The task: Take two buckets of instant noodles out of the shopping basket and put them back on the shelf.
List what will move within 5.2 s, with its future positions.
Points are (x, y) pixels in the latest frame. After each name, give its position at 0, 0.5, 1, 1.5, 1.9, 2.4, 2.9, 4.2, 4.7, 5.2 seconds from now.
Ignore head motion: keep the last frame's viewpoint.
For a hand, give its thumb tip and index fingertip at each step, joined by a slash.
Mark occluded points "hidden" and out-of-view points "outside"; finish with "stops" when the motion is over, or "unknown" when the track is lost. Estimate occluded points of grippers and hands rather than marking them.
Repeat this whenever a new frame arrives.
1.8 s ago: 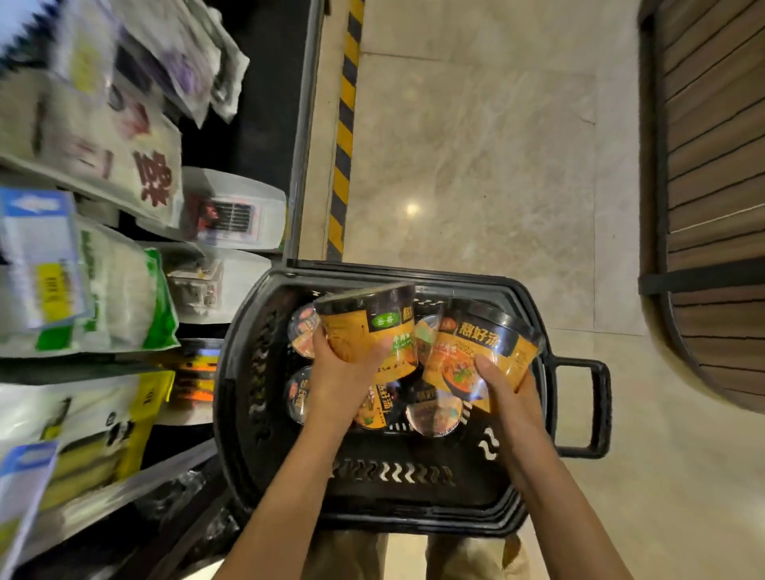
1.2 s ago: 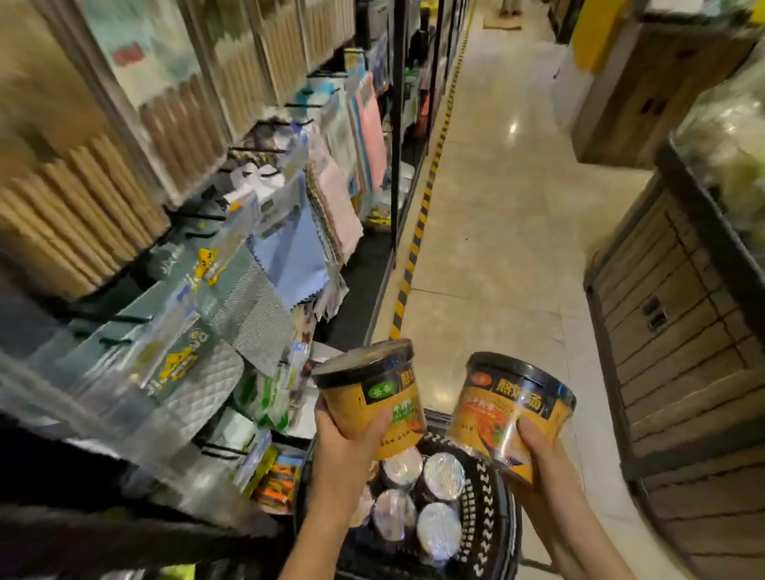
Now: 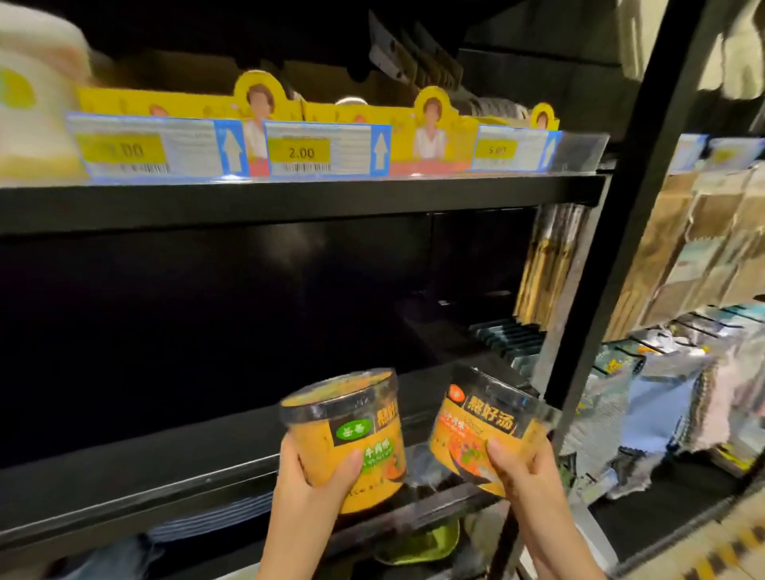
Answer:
yellow noodle bucket with green label: (347, 440) (410, 293) (471, 287) stops
yellow noodle bucket with red label: (488, 431) (473, 348) (472, 357) (470, 355) (464, 351) stops
left hand: (369, 442)/(328, 418) (427, 297)/(381, 275) (490, 307)/(436, 267) (486, 310)/(432, 266) (463, 368)/(444, 329) outside outside outside outside outside
right hand: (469, 446)/(497, 414) (446, 369)/(494, 325) (450, 369)/(475, 322) (452, 366)/(477, 319) (478, 406)/(504, 361) outside outside outside outside outside

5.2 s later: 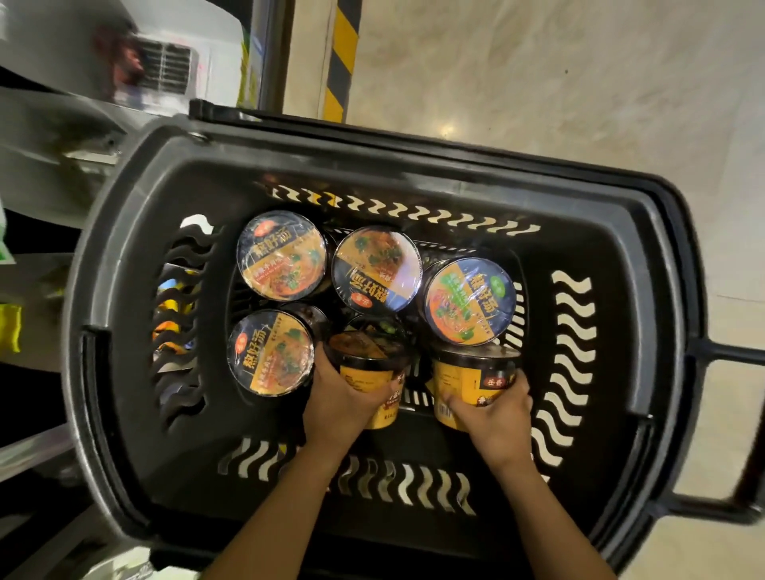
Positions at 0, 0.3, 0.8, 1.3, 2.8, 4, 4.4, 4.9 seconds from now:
yellow noodle bucket with brown label: (368, 374) (349, 399) hidden hidden hidden hidden hidden hidden
yellow noodle bucket with brown label: (473, 383) (521, 423) hidden hidden hidden hidden hidden hidden
left hand: (399, 382)/(326, 335) (386, 403)/(265, 350) unknown
right hand: (442, 395)/(508, 362) (483, 447)/(559, 395) unknown

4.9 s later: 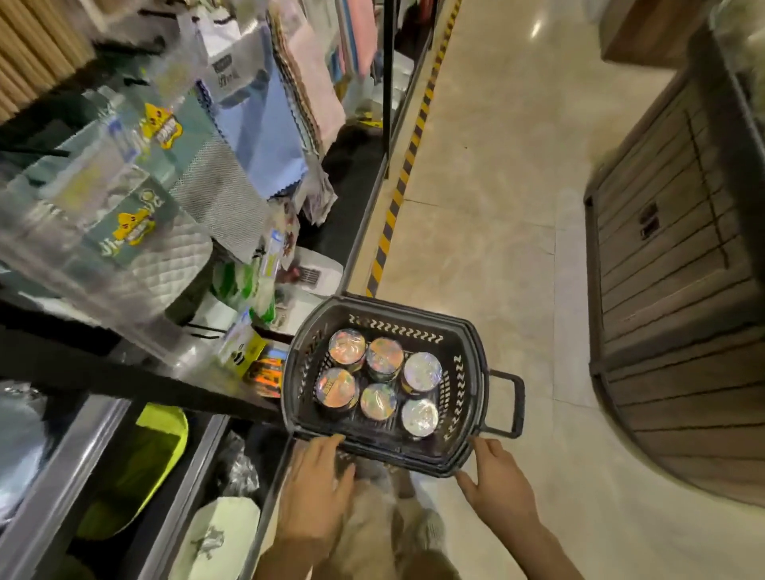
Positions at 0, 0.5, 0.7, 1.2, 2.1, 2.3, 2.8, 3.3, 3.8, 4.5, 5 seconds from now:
yellow noodle bucket with red label: (385, 356) (385, 356) (385, 356) (384, 360) (390, 359) (390, 359) (380, 357) (365, 302) (309, 313) hidden hidden
yellow noodle bucket with green label: (422, 372) (422, 372) (422, 372) (426, 379) (426, 367) (428, 369) (430, 369) (456, 300) (485, 315) outside hidden
left hand: (354, 460)/(345, 434) (375, 357)/(370, 344) (380, 367)/(375, 348) (382, 377)/(363, 352) (392, 376)/(372, 346) (395, 376)/(373, 345) (393, 359)/(366, 346) (370, 299)/(353, 290) (322, 317)/(296, 299) unknown
right hand: (453, 461)/(463, 430) (417, 387)/(430, 373) (413, 387)/(432, 372) (415, 397)/(440, 383) (413, 376)/(444, 363) (411, 380)/(447, 365) (421, 368)/(441, 368) (448, 308)/(448, 308) (476, 332)/(477, 336) outside unknown

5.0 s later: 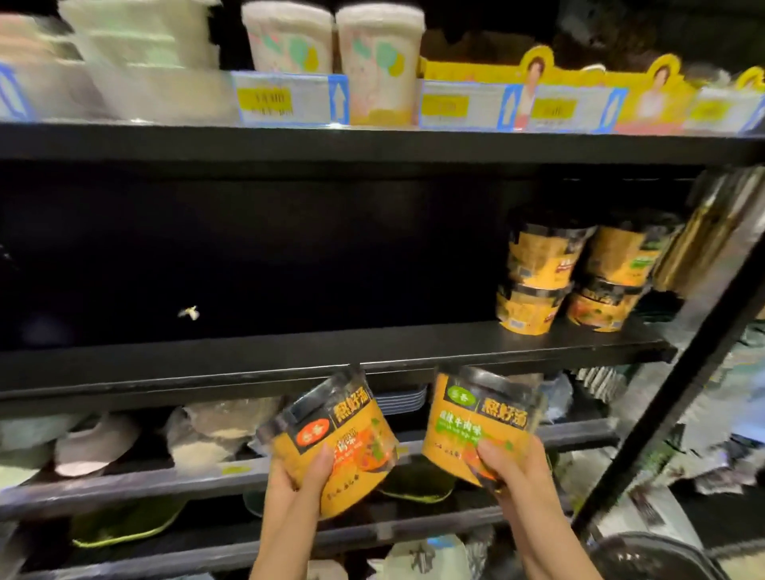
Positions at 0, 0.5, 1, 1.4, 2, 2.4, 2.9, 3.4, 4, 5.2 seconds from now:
yellow noodle bucket with red label: (331, 442) (387, 267) (460, 250) stops
yellow noodle bucket with green label: (482, 426) (469, 308) (458, 313) (455, 314) stops
left hand: (329, 440)/(319, 420) (397, 261)/(376, 252) (484, 260)/(433, 223) (485, 266)/(435, 226) (467, 411)/(463, 370) outside/(592, 538) outside outside outside outside
right hand: (473, 455)/(483, 415) (440, 327)/(488, 287) (441, 326)/(469, 297) (441, 322)/(468, 303) (522, 416)/(551, 384) outside outside outside outside outside

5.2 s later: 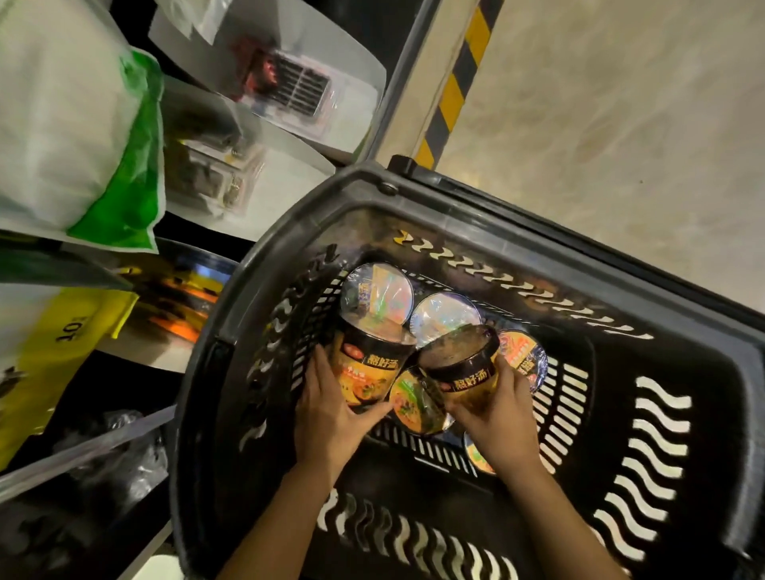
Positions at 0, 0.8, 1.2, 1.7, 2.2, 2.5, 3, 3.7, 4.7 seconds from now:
yellow noodle bucket with black lid: (369, 359) (365, 405) hidden hidden hidden hidden hidden hidden hidden
yellow noodle bucket with red label: (460, 365) (562, 465) hidden hidden hidden hidden hidden hidden hidden
left hand: (395, 402)/(318, 339) (394, 408)/(328, 377) unknown
right hand: (445, 403)/(495, 350) (548, 495)/(567, 424) unknown

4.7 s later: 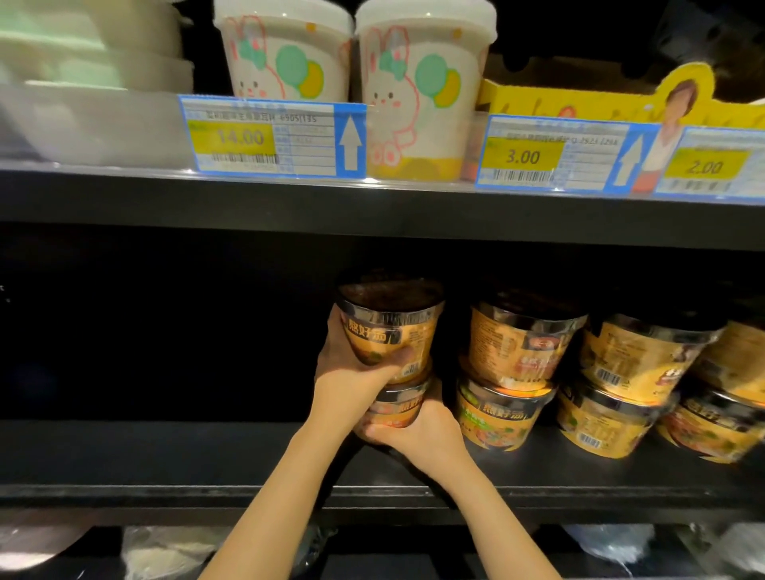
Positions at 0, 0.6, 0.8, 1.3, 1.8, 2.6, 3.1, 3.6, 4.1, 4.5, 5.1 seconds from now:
left hand: (413, 352)/(358, 302) (381, 386)/(340, 347) (370, 475)/(357, 426) outside outside outside outside outside outside outside outside
right hand: (353, 428)/(389, 393) (398, 442)/(432, 395) (422, 491)/(451, 445) outside unknown

